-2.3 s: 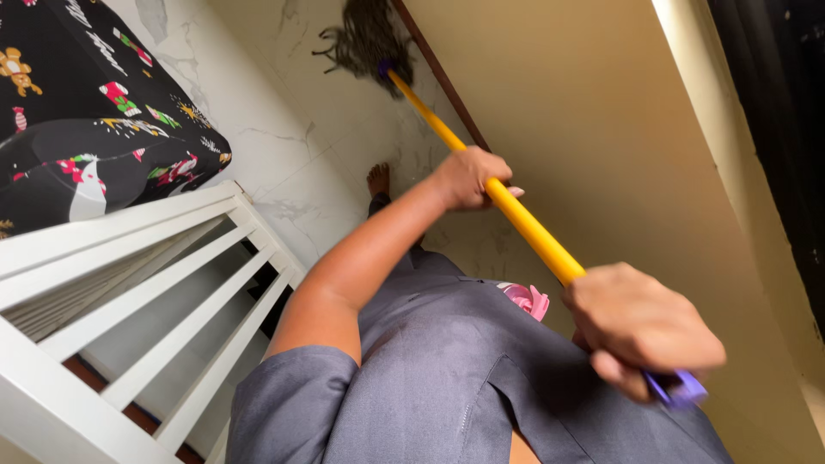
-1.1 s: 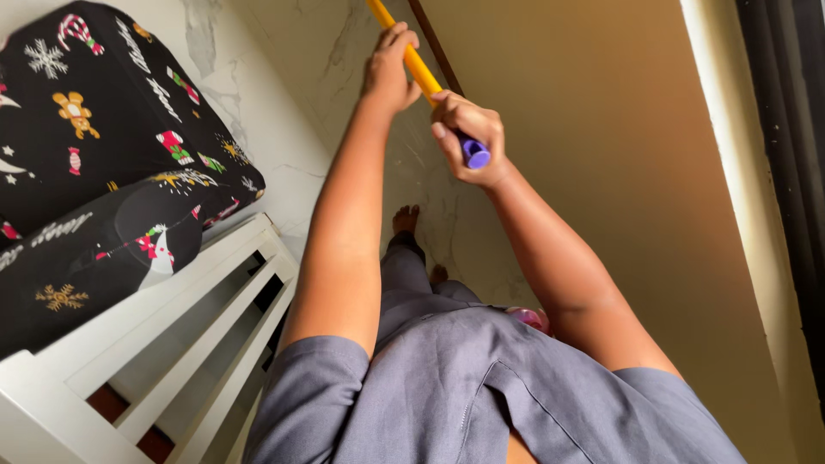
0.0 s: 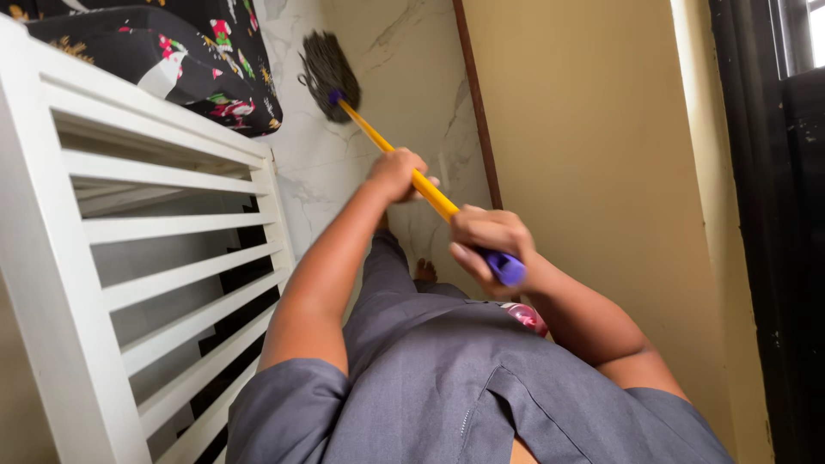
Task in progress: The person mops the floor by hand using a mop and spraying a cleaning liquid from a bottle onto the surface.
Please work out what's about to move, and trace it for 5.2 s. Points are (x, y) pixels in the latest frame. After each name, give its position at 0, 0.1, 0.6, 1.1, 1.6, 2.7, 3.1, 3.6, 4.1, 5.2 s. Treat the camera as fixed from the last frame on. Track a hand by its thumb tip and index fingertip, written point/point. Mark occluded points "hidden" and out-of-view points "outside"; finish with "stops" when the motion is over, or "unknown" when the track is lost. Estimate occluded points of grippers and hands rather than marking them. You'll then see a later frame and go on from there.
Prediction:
string mop with yellow handle: (382, 143) (394, 184) (314, 199) (288, 309) (293, 373) (427, 444) (459, 428) (481, 417) outside (545, 356)
left hand: (435, 183)/(411, 183) (460, 218)/(434, 222) (371, 207)/(359, 213) (382, 307)/(370, 312) (390, 343)/(375, 354) (475, 411)/(458, 414) (497, 401)/(477, 399) (496, 381)/(482, 381) (559, 456)/(536, 452) (556, 338)/(539, 339)
right hand: (458, 246)/(474, 253) (498, 299)/(511, 310) (369, 295)/(381, 308) outside outside outside outside outside outside outside

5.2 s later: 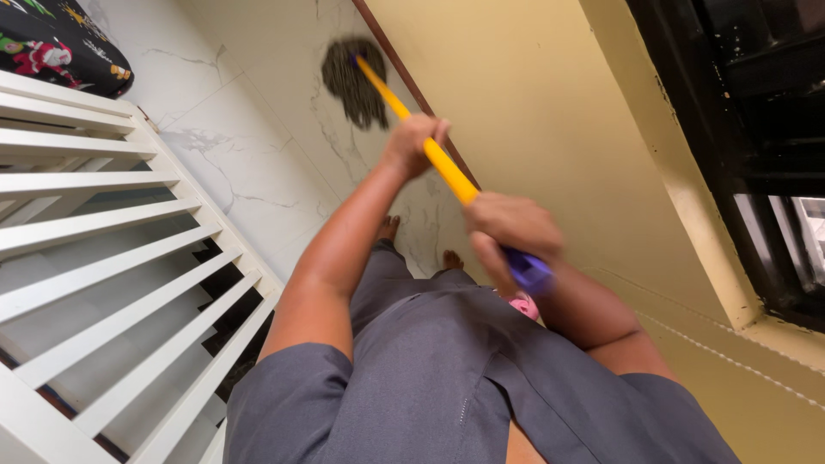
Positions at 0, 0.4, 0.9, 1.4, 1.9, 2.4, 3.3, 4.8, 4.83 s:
string mop with yellow handle: (400, 110) (488, 187) (504, 204) (504, 311) (393, 264) (306, 230) outside outside outside
left hand: (449, 124)/(435, 137) (531, 192)/(508, 199) (521, 188)/(508, 196) (543, 268)/(527, 282) (446, 210)/(437, 229) (385, 179)/(377, 199) outside outside outside
right hand: (473, 236)/(487, 252) (632, 322)/(638, 331) (616, 341)/(630, 346) (744, 458)/(739, 445) (577, 436)/(587, 421) (374, 406)/(412, 391) outside outside outside

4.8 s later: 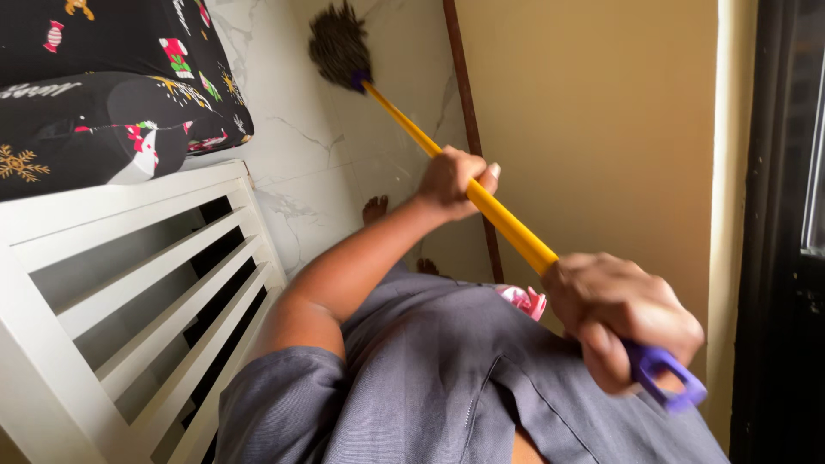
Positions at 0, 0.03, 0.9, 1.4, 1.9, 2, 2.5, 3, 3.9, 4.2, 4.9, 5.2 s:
string mop with yellow handle: (428, 146) (441, 160) (483, 174) (420, 178) (307, 157) (329, 190) (381, 335) (415, 460) outside outside outside outside
left hand: (493, 172)/(467, 188) (499, 179)/(473, 195) (514, 192)/(491, 202) (470, 179)/(448, 198) (355, 149)/(349, 160) (374, 173)/(364, 188) (413, 276)/(407, 287) (462, 377)/(451, 390) outside outside outside outside
right hand: (588, 335)/(600, 345) (600, 349)/(608, 355) (609, 350)/(619, 355) (582, 348)/(593, 342) (393, 271)/(415, 277) (429, 314)/(446, 321) outside outside outside outside outside outside

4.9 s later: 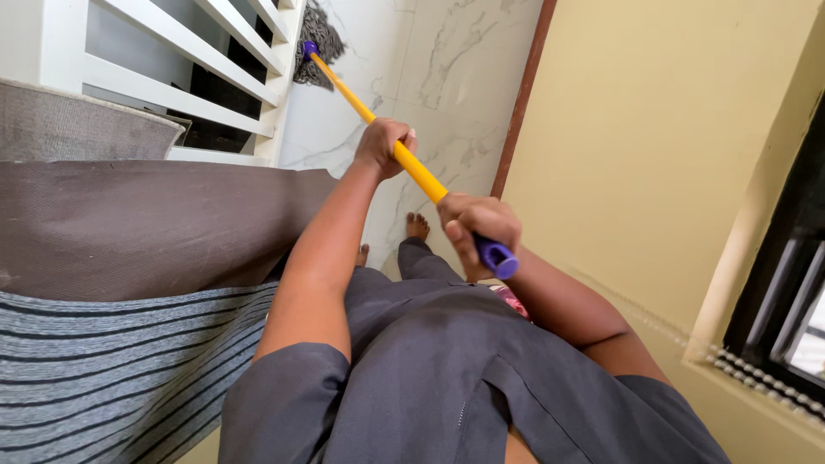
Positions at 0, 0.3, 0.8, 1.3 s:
string mop with yellow handle: (366, 115) (392, 215) (374, 191) (409, 318)
left hand: (417, 127)/(405, 141) (463, 230)/(442, 241) (422, 203)/(408, 207) (456, 325)/(434, 324)
right hand: (444, 216)/(463, 236) (495, 386)/(499, 400) (366, 342)/(375, 353) outside

